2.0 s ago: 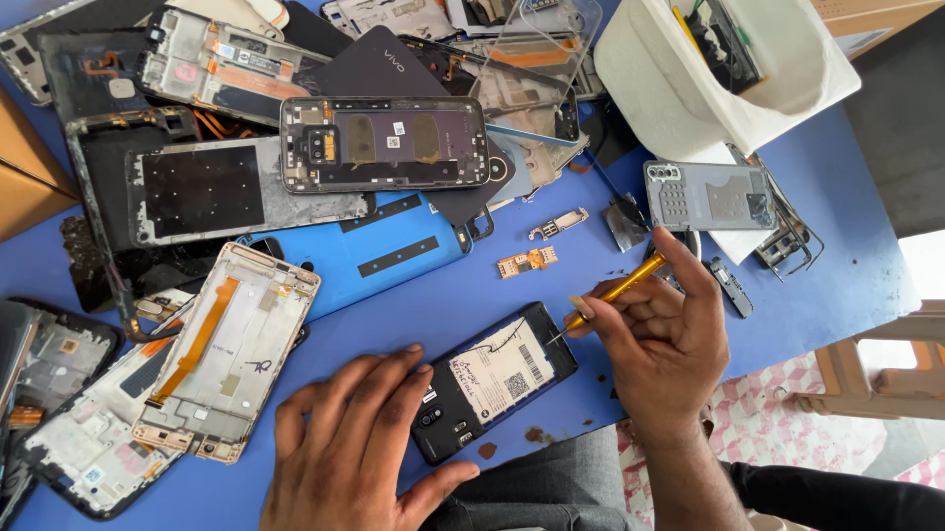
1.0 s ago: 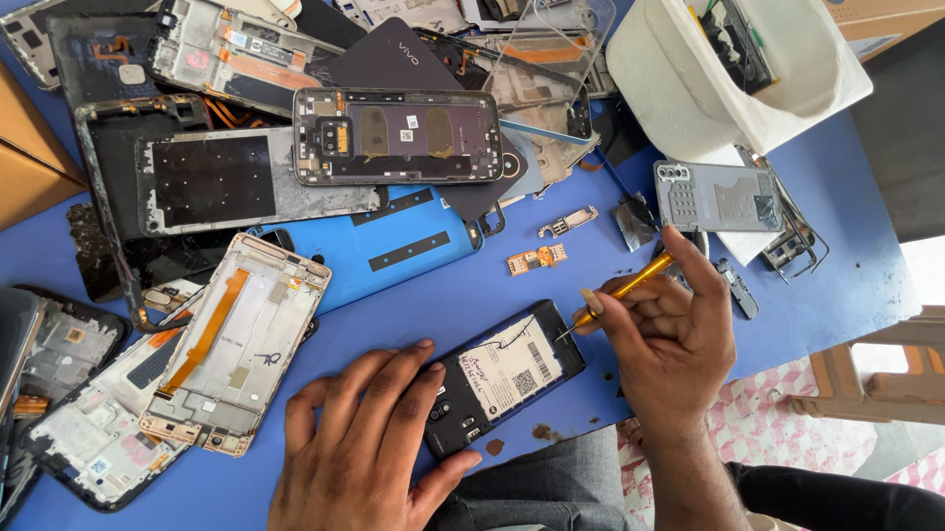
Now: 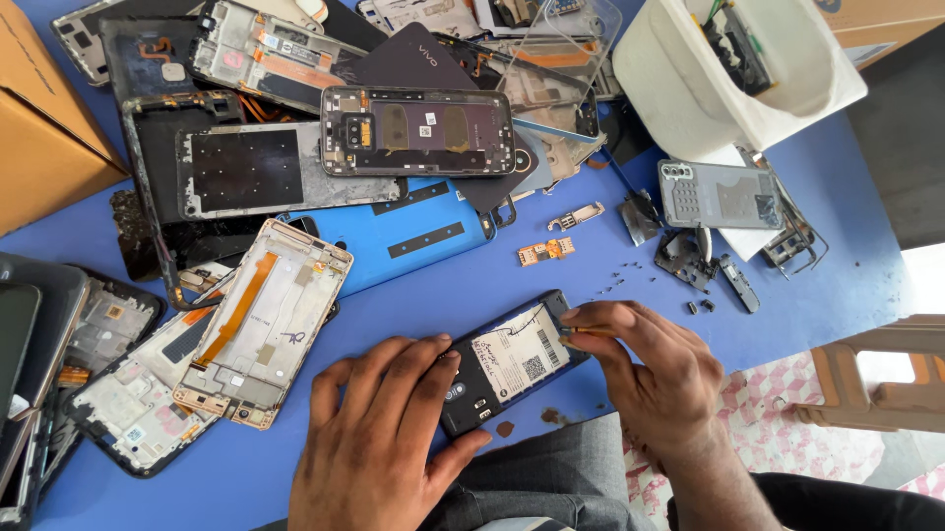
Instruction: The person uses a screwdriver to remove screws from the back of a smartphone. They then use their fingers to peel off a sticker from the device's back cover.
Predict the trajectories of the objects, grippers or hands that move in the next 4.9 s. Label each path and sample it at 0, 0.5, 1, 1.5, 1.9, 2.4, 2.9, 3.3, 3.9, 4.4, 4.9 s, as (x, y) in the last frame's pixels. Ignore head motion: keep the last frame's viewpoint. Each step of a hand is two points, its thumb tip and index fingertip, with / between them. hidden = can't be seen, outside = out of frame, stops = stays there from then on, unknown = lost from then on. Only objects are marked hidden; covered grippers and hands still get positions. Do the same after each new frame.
gold precision screwdriver: (594, 330) (574, 335) (575, 324) (581, 321) (591, 323) (579, 315) (577, 324) (579, 330) (579, 325) (587, 330) (584, 333)
right hand: (580, 328)/(599, 297) (553, 331)/(590, 292) (546, 337)/(594, 283) (575, 332)/(591, 289) (576, 326)/(608, 287) (561, 324)/(587, 263) (575, 333)/(592, 298) (573, 330)/(591, 299) (553, 333)/(585, 288) (582, 334)/(612, 314) (578, 331)/(592, 299)

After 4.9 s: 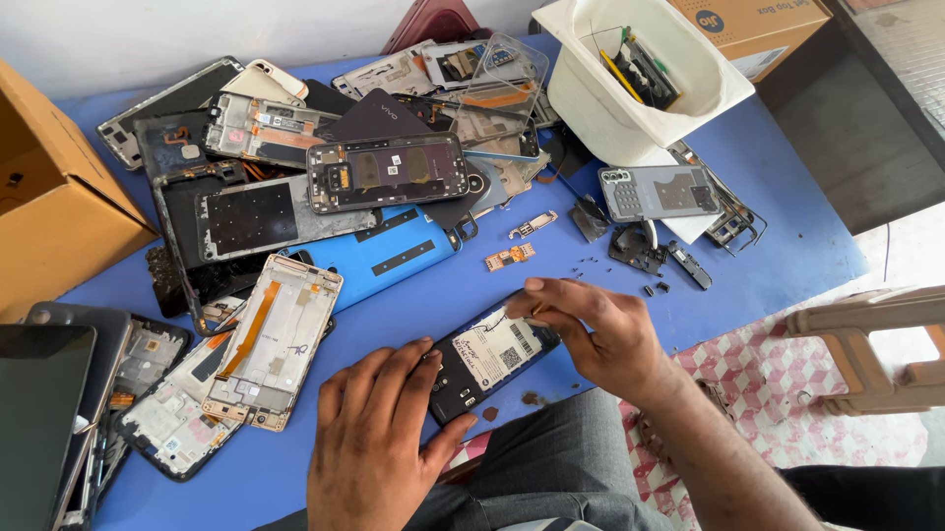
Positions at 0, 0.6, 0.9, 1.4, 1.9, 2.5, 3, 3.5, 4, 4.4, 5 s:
gold precision screwdriver: (536, 313) (541, 312) (551, 312) (574, 306) (599, 332) (621, 327) (594, 311) (603, 332) (588, 319) (588, 336) (557, 311)
black smartphone with white label: (489, 357) (487, 355) (488, 357) (504, 419) (517, 436) (513, 434) (510, 436) (514, 434) (510, 428) (507, 415) (502, 389)
left hand: (473, 421)/(429, 360) (474, 424)/(431, 358) (472, 425)/(431, 362) (431, 438)/(430, 422) (435, 456)/(428, 435) (432, 459)/(427, 437) (425, 458)/(421, 438) (437, 458)/(424, 443) (438, 457)/(436, 443) (437, 452)/(439, 425) (484, 449)/(438, 400)
right hand: (536, 314)/(532, 280) (522, 333)/(543, 283) (528, 332)/(546, 287) (570, 325)/(571, 298) (581, 331)/(585, 317) (621, 332)/(620, 311) (571, 342)/(586, 286) (612, 345)/(588, 325) (562, 342)/(580, 309) (575, 340)/(566, 342) (544, 337)/(559, 272)

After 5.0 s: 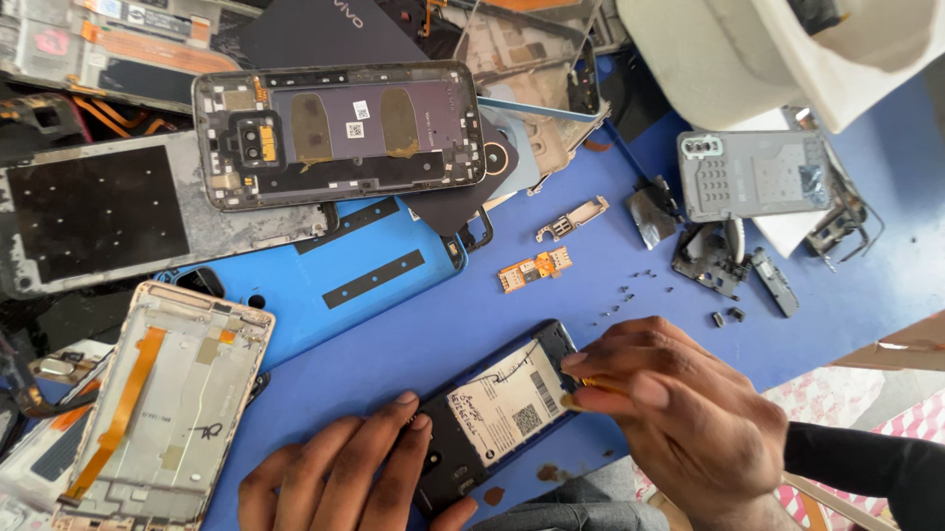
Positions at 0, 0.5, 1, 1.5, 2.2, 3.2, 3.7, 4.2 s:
gold precision screwdriver: (605, 385) (625, 346) (717, 315) (684, 327) (650, 384) (693, 385) stops
black smartphone with white label: (493, 414) (495, 388) (495, 387) (512, 377) (519, 393) stops
left hand: (466, 498)/(408, 427) (464, 475)/(415, 395) (463, 471)/(411, 395) (549, 464)/(515, 387) (554, 414)/(548, 382) (557, 391)/(532, 364) (564, 391)/(562, 359) (565, 400)/(555, 369)
right hand: (569, 393)/(631, 352) (599, 341)/(684, 320) (697, 315)/(821, 267) (701, 307)/(732, 239) (622, 370)/(640, 341) (678, 379)/(670, 331) (674, 379)/(663, 335) (666, 373)/(652, 338)

